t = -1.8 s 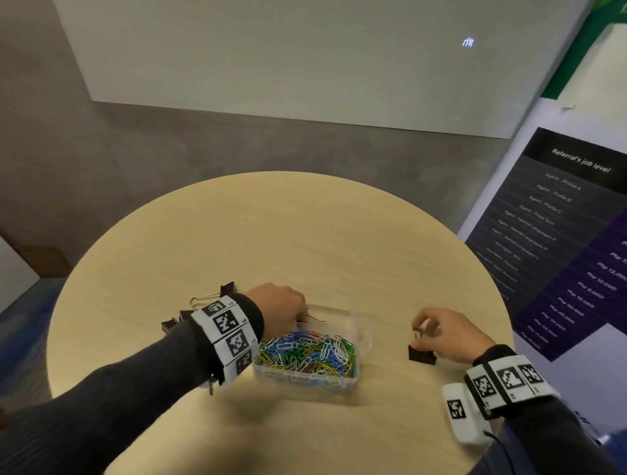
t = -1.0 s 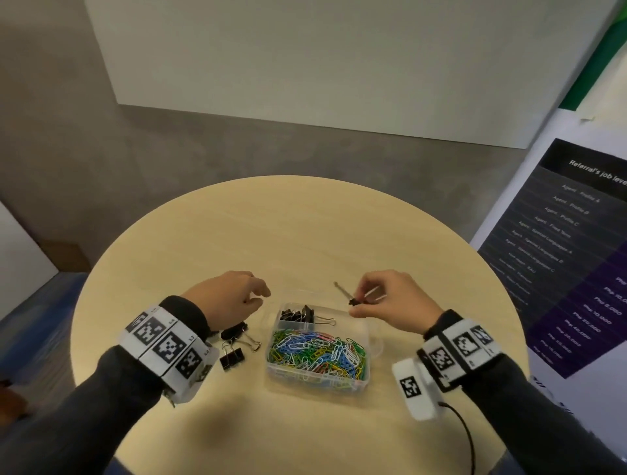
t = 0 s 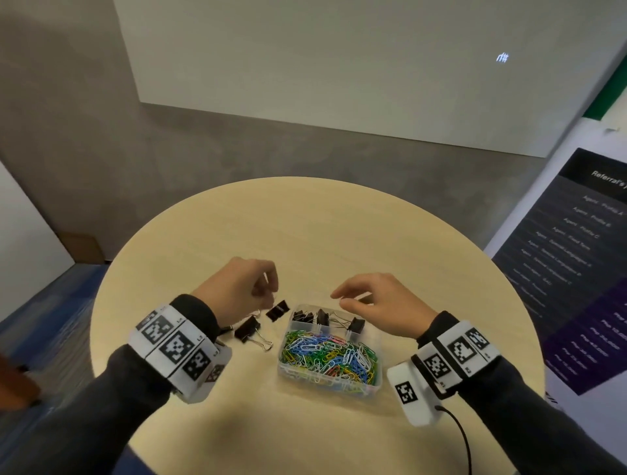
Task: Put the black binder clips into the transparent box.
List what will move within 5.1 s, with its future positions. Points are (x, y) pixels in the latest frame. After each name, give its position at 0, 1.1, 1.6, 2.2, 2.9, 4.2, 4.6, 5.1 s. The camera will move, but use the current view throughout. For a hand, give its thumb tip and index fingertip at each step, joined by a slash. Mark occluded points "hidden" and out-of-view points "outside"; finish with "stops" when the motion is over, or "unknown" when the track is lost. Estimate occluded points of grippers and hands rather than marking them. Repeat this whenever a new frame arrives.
black binder clip: (248, 329) (248, 329) (250, 329) (259, 295) hidden (339, 328) (336, 323) (336, 323)
left hand: (270, 301)/(274, 294) (254, 308)/(262, 297) (239, 335)/(258, 316) (268, 302)/(259, 283) (348, 319)/(343, 294) (342, 346)/(327, 323) (336, 319)/(327, 295) (258, 311)/(258, 288)
right hand: (339, 299)/(331, 297) (349, 317)/(343, 316) (352, 323)/(339, 322) (374, 315)/(358, 319) (375, 327)/(365, 326) (362, 335)/(348, 325) (362, 323)/(361, 319) (374, 328)/(369, 322)

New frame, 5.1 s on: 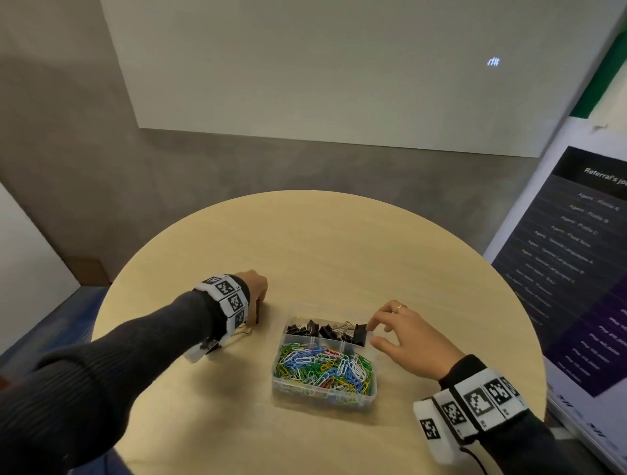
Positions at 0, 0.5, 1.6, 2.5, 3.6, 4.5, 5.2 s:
large black binder clip: (259, 311) (350, 313) (355, 333) stops
large black binder clip: (210, 335) (210, 335) (210, 335) (271, 289) (295, 279) (315, 306) (329, 325)
black binder clip: (196, 337) (196, 337) (196, 337) (267, 312) (298, 310) hidden hidden
left hand: (255, 325)/(255, 302) (350, 332)/(360, 304) (232, 323)/(232, 297) (283, 298)/(282, 282) (307, 292)/(308, 270) (328, 321)/(324, 300) (325, 322)/(331, 317)
right hand: (368, 336)/(364, 331) (386, 338)/(380, 335) (371, 355)/(361, 341) (356, 312)/(349, 305) (320, 305)/(316, 305) (363, 300)/(354, 301) (362, 331)/(349, 326)

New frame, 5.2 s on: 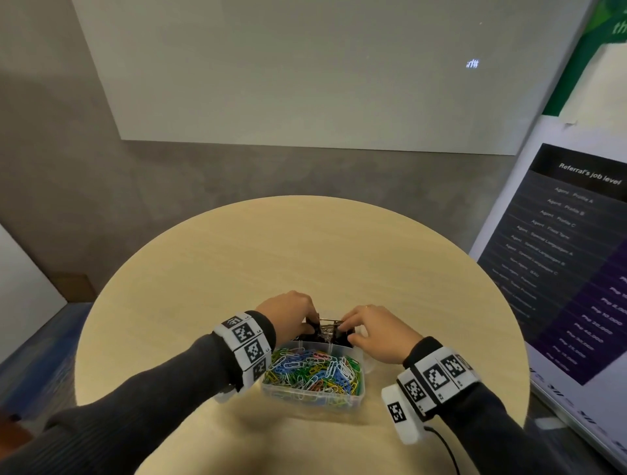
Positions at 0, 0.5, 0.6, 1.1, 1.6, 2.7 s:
large black binder clip: (315, 328) (312, 330) (311, 330) (312, 332) (300, 332) (300, 332)
left hand: (312, 325)/(318, 320) (304, 330)/(311, 320) (301, 329)/(316, 316) (300, 330)/(319, 317) (312, 321)/(324, 306) (280, 392)/(278, 312)
right hand: (348, 332)/(336, 329) (344, 345)/(332, 332) (345, 344)/(331, 328) (343, 345)/(334, 321) (343, 341)/(333, 316) (351, 405)/(358, 325)

